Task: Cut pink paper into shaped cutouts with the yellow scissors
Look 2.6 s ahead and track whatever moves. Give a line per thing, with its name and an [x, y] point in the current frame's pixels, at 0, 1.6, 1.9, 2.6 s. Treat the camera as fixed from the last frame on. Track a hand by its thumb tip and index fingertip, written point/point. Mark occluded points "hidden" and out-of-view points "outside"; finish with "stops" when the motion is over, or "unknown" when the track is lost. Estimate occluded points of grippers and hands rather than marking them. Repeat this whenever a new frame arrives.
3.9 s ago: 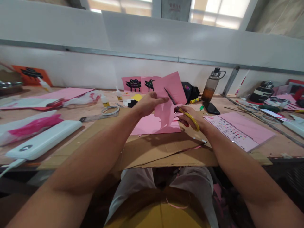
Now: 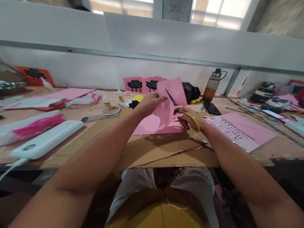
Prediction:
left hand: [168, 99]/[165, 102] [170, 99]/[165, 102] [169, 100]/[164, 104] [168, 99]/[158, 103]
right hand: [177, 116]/[179, 119] [176, 116]/[179, 119] [176, 117]/[177, 117] [176, 116]/[174, 114]

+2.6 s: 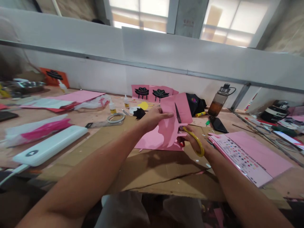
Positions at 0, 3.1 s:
left hand: [173, 116]/[162, 119] [176, 116]/[174, 114]

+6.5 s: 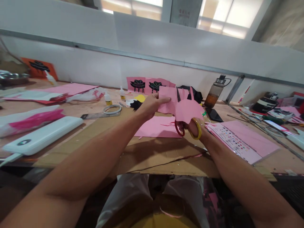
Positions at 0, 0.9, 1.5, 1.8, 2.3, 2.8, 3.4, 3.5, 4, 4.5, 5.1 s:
left hand: [173, 100]/[170, 100] [176, 106]/[173, 103] [176, 104]/[172, 103] [175, 103]/[172, 102] [174, 103]/[172, 103] [175, 103]/[173, 102] [175, 102]/[171, 102] [175, 103]/[172, 103] [175, 102]/[173, 101] [174, 101]/[173, 100] [172, 101]/[172, 101]
right hand: [179, 118]/[178, 116] [179, 116]/[180, 129] [177, 116]/[179, 128] [178, 116]/[180, 125] [177, 115]/[181, 128] stops

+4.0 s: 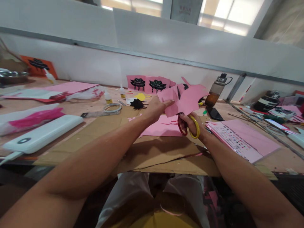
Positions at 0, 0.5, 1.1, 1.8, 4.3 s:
pink paper sheet with jagged cut edges: [182, 101] [182, 101] [183, 101] [183, 100] [178, 111]
left hand: [176, 101]/[173, 100] [175, 100]/[174, 99] [173, 100]/[172, 99] [174, 99]/[173, 98] [170, 104]/[163, 100]

